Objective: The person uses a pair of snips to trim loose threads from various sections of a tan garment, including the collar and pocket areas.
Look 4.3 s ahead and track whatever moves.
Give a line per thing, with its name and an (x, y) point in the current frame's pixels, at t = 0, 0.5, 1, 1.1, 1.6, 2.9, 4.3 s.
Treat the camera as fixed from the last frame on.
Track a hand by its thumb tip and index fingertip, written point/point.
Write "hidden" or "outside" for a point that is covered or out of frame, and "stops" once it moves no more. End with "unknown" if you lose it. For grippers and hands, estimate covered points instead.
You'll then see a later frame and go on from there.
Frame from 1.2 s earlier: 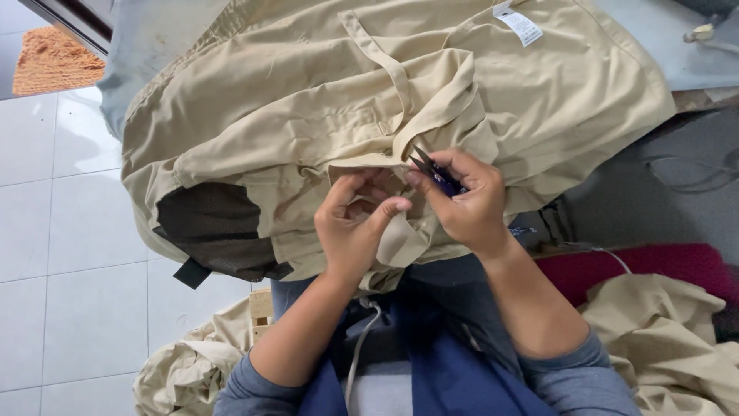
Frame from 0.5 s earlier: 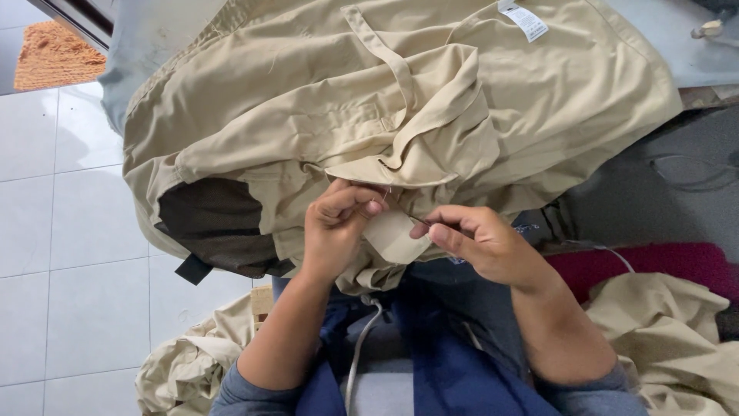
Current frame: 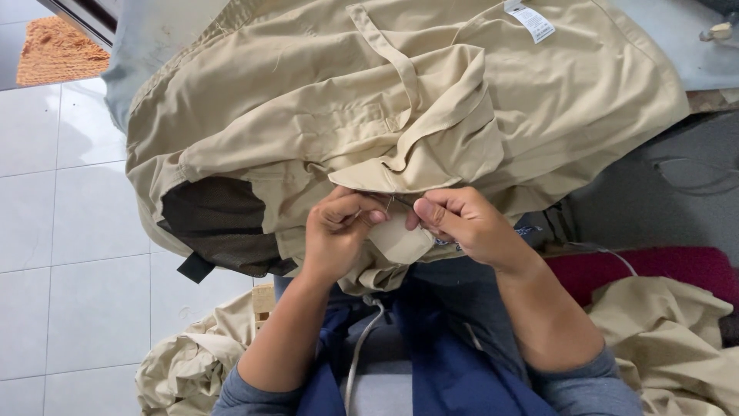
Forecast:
dark blue thread snips: (423, 209) (472, 187) (443, 147) (454, 111) (475, 53) (475, 125) (504, 237)
tan shirt with dark mesh panel: (389, 131) (384, 128) (385, 125) (384, 124) (383, 125) (377, 122) (375, 119)
left hand: (385, 210)/(384, 215) (378, 207)/(380, 213) (377, 203)/(380, 213) (388, 191)/(389, 206) (382, 127)/(389, 136) unknown
right hand: (419, 199)/(417, 234) (436, 196)/(444, 179) (420, 146)/(433, 138) (428, 110)/(443, 106) (458, 58)/(474, 61) (450, 124)/(460, 94) (485, 227)/(479, 239)

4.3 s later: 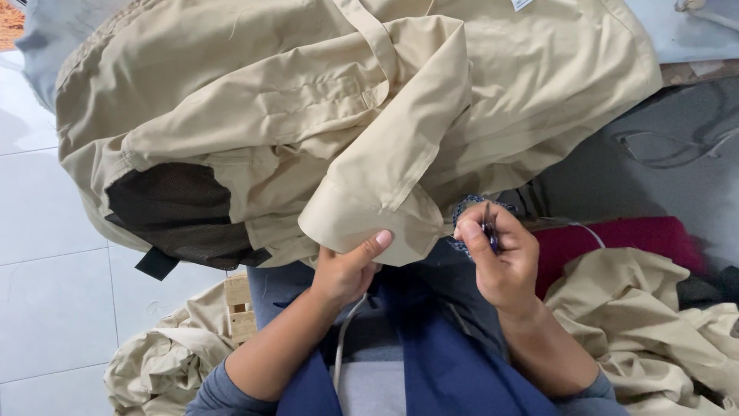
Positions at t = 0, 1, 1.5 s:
dark blue thread snips: (490, 229) (441, 248) (393, 273)
left hand: (388, 232)/(373, 198) (375, 241)/(353, 206) (367, 226)/(365, 205)
right hand: (470, 219)/(463, 231) (406, 240)/(407, 254) (377, 261)/(375, 262)

